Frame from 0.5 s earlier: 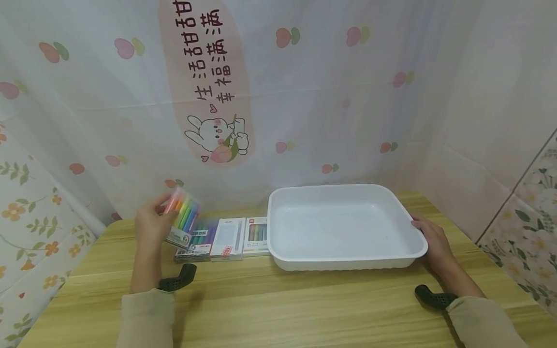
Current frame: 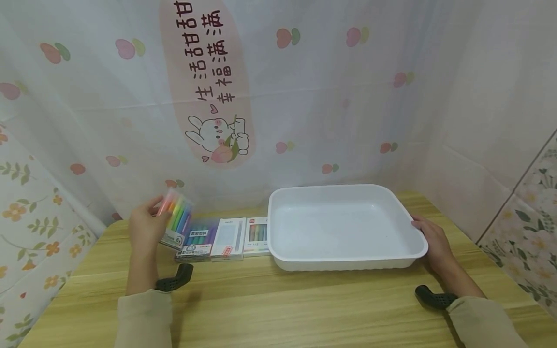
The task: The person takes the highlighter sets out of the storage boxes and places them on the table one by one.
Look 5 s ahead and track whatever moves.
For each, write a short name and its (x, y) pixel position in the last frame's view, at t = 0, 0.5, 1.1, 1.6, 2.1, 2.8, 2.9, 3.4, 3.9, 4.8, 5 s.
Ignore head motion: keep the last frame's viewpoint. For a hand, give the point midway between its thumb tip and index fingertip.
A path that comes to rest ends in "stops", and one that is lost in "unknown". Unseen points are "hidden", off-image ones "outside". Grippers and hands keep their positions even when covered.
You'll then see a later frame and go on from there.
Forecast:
clear pack of rainbow highlighters: (174, 219) (171, 222) (165, 231) (165, 233) (164, 238) stops
left hand: (165, 203) (161, 205) (153, 214) (154, 217) (152, 223) (156, 234) (156, 234) (159, 236) stops

